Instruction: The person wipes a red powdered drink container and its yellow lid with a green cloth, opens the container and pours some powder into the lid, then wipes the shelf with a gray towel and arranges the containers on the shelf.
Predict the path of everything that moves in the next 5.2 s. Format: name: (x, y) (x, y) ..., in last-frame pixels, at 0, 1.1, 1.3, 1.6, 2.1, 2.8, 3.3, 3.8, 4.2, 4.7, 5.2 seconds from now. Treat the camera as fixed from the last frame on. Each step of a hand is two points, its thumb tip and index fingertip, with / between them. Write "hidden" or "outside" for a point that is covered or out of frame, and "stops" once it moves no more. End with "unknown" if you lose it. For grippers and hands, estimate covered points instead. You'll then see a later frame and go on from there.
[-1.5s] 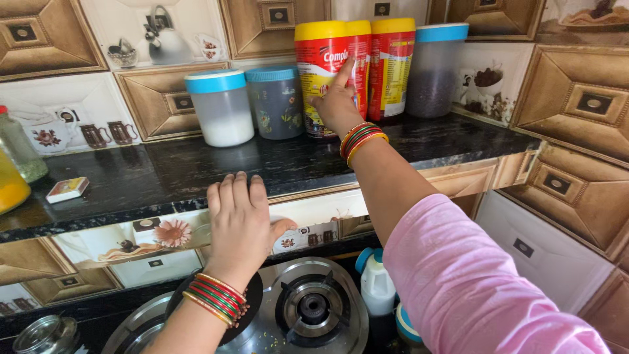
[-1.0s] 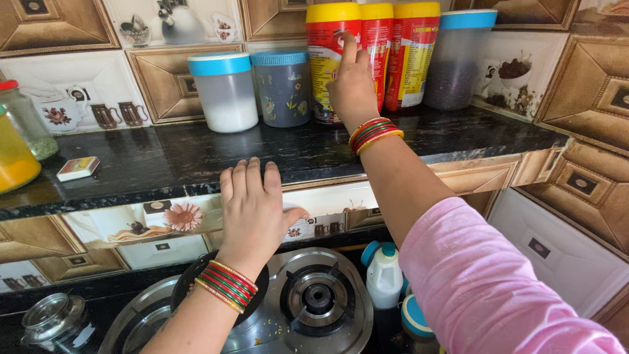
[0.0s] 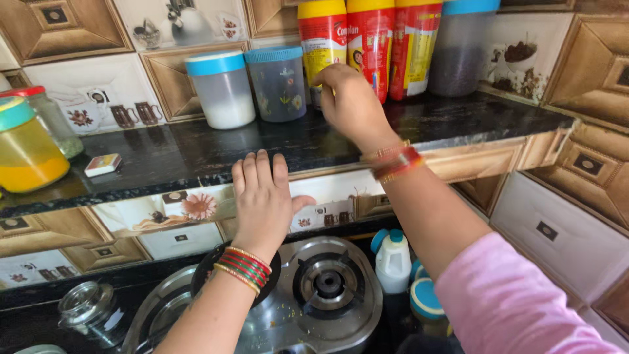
yellow lid: hidden outside outside outside outside (533, 349) outside outside outside outside outside
left hand: (314, 201)/(275, 154) outside outside outside outside outside/(477, 329) outside/(627, 268) outside outside outside outside
right hand: (326, 89)/(317, 82) outside outside (478, 331)/(486, 301) outside outside outside outside outside (607, 331)/(590, 309) outside/(614, 319)

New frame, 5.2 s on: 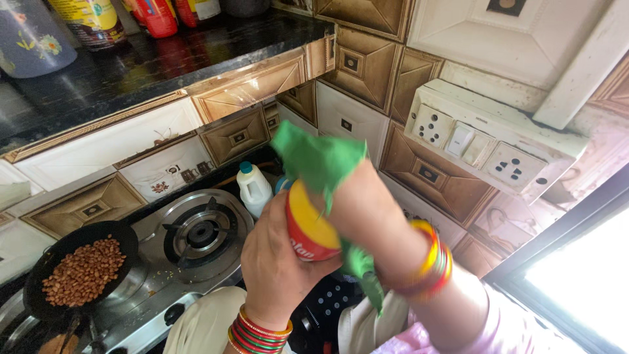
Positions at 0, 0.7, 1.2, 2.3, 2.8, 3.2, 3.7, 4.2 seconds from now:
red Complan container: (310, 239) (301, 255) (268, 250) (294, 255) (281, 235) (290, 256) (289, 228) (282, 253)
yellow lid: (310, 214) (296, 200) (229, 187) (242, 161) (252, 171) (265, 170) (279, 169) (259, 164)
green cloth: (319, 165) (343, 229) (299, 247) (300, 177) (302, 172) (315, 213) (326, 260) (315, 241)
left hand: (344, 249)/(281, 188) (328, 247)/(279, 190) (256, 231)/(227, 193) (208, 220)/(266, 187) (280, 226)/(251, 193) (225, 225)/(278, 199) (291, 216)/(265, 196) (215, 226)/(283, 201)
right hand: (305, 178)/(295, 157) (300, 180)/(286, 173) (281, 179)/(276, 194) (293, 168)/(264, 194) (289, 184)/(281, 148) (321, 175)/(285, 165) (326, 155)/(294, 164) (320, 168)/(280, 174)

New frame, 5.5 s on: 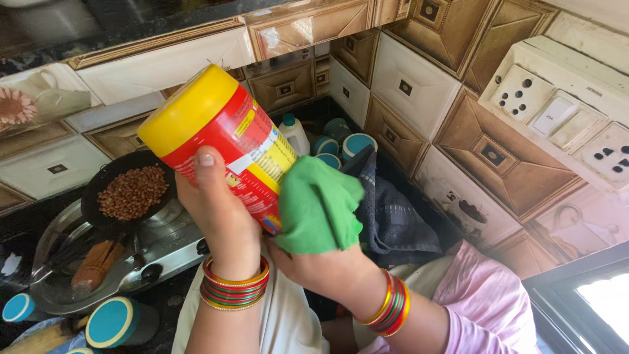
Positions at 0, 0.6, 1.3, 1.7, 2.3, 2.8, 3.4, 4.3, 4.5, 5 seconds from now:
red Complan container: (241, 162) (289, 202) (318, 202) (266, 173) outside (260, 88) (223, 88) (276, 62) (286, 89) (316, 104)
yellow lid: (189, 110) (222, 139) (314, 114) (204, 103) (201, 64) (199, 29) (84, 47) outside outside (311, 36)
green cloth: (317, 206) (342, 272) (334, 279) (325, 284) (328, 199) (341, 190) (354, 169) (353, 249) (383, 220) (378, 143)
left hand: (195, 155)/(207, 120) (225, 226)/(227, 146) (358, 236)/(287, 156) (294, 179)/(226, 152) outside (229, 71)/(259, 60) (216, 94)/(231, 85) (281, 98)/(265, 57) (305, 115)/(262, 75) (332, 137)/(312, 98)
right hand: (268, 236)/(275, 183) (340, 168)/(293, 179) (345, 183)/(316, 176) (337, 191)/(299, 191) (382, 151)/(362, 121) (301, 186)/(292, 166) (284, 160)/(319, 106) (330, 182)/(329, 165) (422, 132)/(389, 149) (320, 153)/(379, 55)

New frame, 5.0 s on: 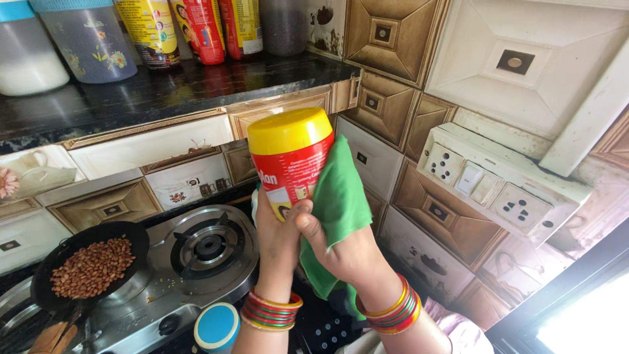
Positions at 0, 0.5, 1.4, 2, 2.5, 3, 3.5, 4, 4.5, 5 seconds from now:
red Complan container: (293, 177) (332, 254) (338, 237) (324, 258) (325, 257) (334, 259) (341, 264) (322, 249) (322, 245) (324, 241)
yellow lid: (289, 130) (329, 159) (349, 145) (310, 197) (335, 208) (334, 214) (349, 219) (332, 210) (327, 206) (306, 195)
green cloth: (339, 206) (392, 258) (387, 255) (350, 172) (393, 201) (389, 197) (431, 206) (383, 227) (367, 265) (352, 299)
left hand: (306, 203)/(289, 172) (276, 214)/(344, 201) (301, 222)/(345, 213) (341, 249)/(309, 176) (365, 258)/(318, 178) (370, 265)/(320, 177) (375, 264)/(311, 192) (356, 240)/(301, 199) (358, 243)/(297, 199) (313, 232)/(272, 196)
right hand: (298, 215)/(336, 148) (372, 201)/(339, 165) (390, 154)/(345, 148) (325, 209)/(308, 176) (414, 201)/(386, 185) (359, 232)/(346, 189) (396, 206)/(384, 212) (371, 217)/(357, 201) (369, 195)/(349, 184) (355, 234)/(334, 216)

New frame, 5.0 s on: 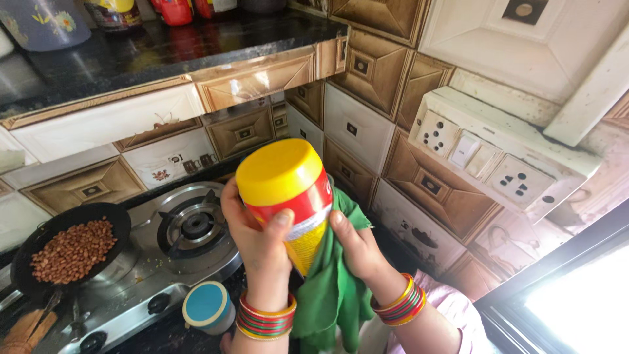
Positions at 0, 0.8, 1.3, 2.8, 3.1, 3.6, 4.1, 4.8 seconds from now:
red Complan container: (300, 221) (292, 220) (329, 231) (301, 224) (295, 206) (269, 168) (251, 141) (261, 162)
yellow lid: (279, 171) (286, 167) (347, 219) (324, 204) (335, 208) (358, 192) (316, 206) (321, 210)
green cloth: (332, 280) (338, 295) (324, 296) stops
left hand: (285, 212)/(243, 174) (315, 219)/(258, 163) (333, 256)/(312, 192) (311, 250)/(298, 181) (309, 231)/(289, 172) (282, 195)/(255, 148) (262, 179)/(299, 164) (271, 204)/(281, 145)
right hand: (336, 212)/(316, 192) (316, 238)/(320, 241) (304, 177)/(320, 177) (330, 200)/(319, 166) (338, 238)/(315, 167) (368, 231)/(366, 154) (323, 237)/(325, 180) (329, 239)/(330, 180)

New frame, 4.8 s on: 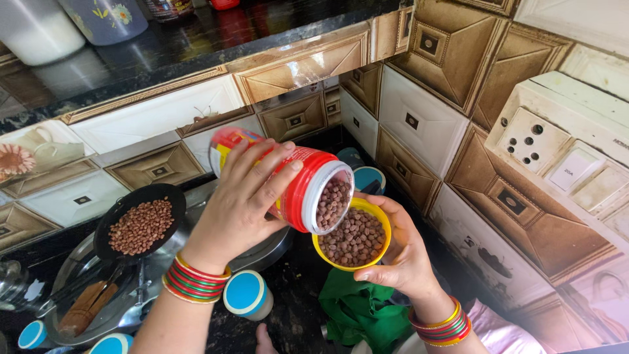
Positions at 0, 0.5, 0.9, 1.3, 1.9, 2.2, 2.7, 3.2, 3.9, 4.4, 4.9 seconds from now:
red Complan container: (280, 177) (286, 225) (298, 258) (305, 262) (296, 270) (280, 270) (270, 260) (285, 257) (307, 317) (321, 269) (290, 243)
yellow lid: (353, 236) (369, 225) (378, 221) (354, 225) (330, 231) (307, 227) (280, 223) (314, 220) (323, 259) (340, 231) (295, 206)
left hand: (294, 223)/(300, 161) (301, 256)/(260, 193) (301, 299)/(289, 217) (311, 301)/(296, 214) (306, 309)/(281, 217) (294, 303)/(267, 220) (286, 288)/(246, 207) (300, 287)/(265, 209) (322, 328)/(316, 229) (344, 288)/(301, 215) (318, 254)/(259, 204)
right hand: (359, 277)/(369, 197) (372, 265)/(390, 188) (380, 264)/(398, 181) (359, 270)/(358, 181) (347, 275)/(309, 189) (331, 270)/(280, 187) (318, 260)/(237, 201) (337, 237)/(261, 190) (307, 285)/(305, 227) (328, 221)/(360, 220) (347, 181)/(353, 194)

